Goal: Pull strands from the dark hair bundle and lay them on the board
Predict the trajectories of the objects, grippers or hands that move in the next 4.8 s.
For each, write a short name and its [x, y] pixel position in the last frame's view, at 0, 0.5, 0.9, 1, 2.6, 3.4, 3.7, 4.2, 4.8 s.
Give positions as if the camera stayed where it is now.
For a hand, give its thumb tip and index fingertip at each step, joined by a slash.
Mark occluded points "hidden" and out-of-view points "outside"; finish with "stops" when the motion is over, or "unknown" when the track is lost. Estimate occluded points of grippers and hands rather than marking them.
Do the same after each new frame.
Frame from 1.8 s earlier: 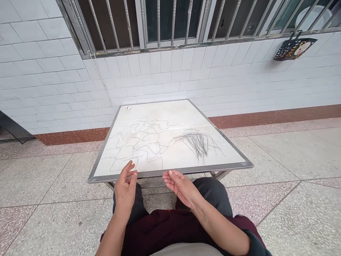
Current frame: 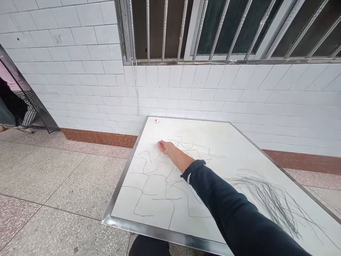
thin metal wire strand: hidden hidden hidden hidden [262, 190] outside outside outside outside

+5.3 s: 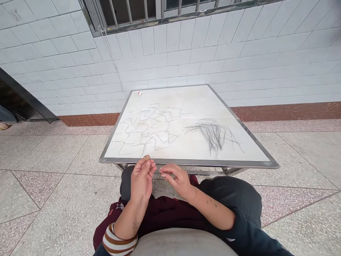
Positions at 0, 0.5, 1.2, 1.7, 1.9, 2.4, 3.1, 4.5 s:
right hand: [163, 174]/[159, 172] [166, 175]/[162, 175] [170, 169]/[165, 168] [169, 170]/[164, 170] [170, 172]/[164, 172] [168, 170]/[165, 169] [169, 170]/[165, 169] [171, 173]/[164, 172]

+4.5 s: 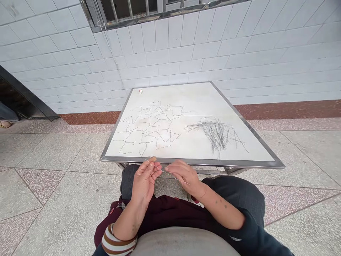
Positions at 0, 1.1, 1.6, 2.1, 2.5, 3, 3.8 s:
right hand: [172, 172]/[166, 171] [162, 174]/[162, 177] [164, 175]/[163, 177] [165, 175]/[162, 175] stops

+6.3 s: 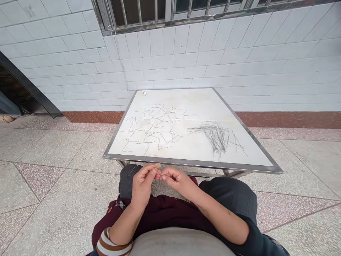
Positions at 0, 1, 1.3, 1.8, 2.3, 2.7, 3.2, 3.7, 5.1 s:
thin metal wire strand: [160, 174] [158, 172] [160, 173] [161, 173] [159, 173] [158, 170] [161, 168] [164, 166] [160, 170]
left hand: [156, 169]/[159, 166] [146, 168]/[149, 159] [154, 168]/[154, 158] [156, 168]/[154, 158] [154, 168]/[153, 160] [148, 164]/[145, 155] [152, 165]/[148, 157] [154, 166]/[149, 157] [157, 167]/[154, 159]
right hand: [162, 177]/[161, 181] [168, 178]/[167, 183] [168, 177]/[167, 182] [168, 177]/[166, 182] [163, 179]/[164, 182] [169, 176]/[165, 172] [172, 167]/[171, 166] [175, 165]/[174, 163] [165, 175]/[161, 173]

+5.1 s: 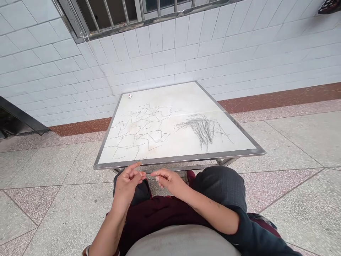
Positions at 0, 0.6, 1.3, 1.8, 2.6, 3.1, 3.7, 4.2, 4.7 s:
thin metal wire strand: [149, 174] [153, 169] [154, 171] [154, 173] [159, 173] [152, 173] [154, 170] stops
left hand: [144, 172]/[141, 163] [126, 160]/[128, 154] [152, 170]/[149, 163] [151, 170]/[146, 161] [158, 173]/[152, 162] [138, 168]/[136, 160] [140, 172]/[144, 161] [142, 172]/[148, 162] [141, 173]/[147, 162]
right hand: [154, 178]/[150, 177] [159, 171]/[156, 170] [156, 175]/[155, 174] [156, 174]/[158, 174] [159, 169]/[159, 169] stops

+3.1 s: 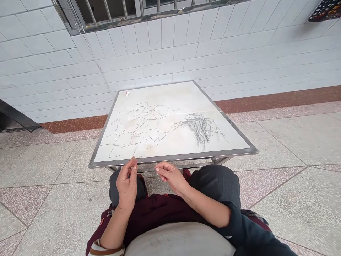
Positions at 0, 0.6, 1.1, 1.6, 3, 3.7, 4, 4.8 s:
thin metal wire strand: [150, 171] [153, 168] [154, 166] [153, 168] [156, 173] [152, 173] [153, 164] [160, 125]
left hand: [136, 167]/[134, 158] [138, 170]/[142, 159] [140, 171]/[146, 160] [139, 172]/[146, 160] [151, 174]/[147, 166] [148, 170]/[145, 162] [150, 164]/[148, 157] [159, 130]/[155, 127]
right hand: [157, 168]/[156, 169] [158, 167]/[158, 168] [159, 166]/[158, 167] [158, 167]/[158, 168] [159, 167]/[158, 168] [159, 167]/[156, 168] [161, 161]/[158, 162] [165, 125]/[164, 126]

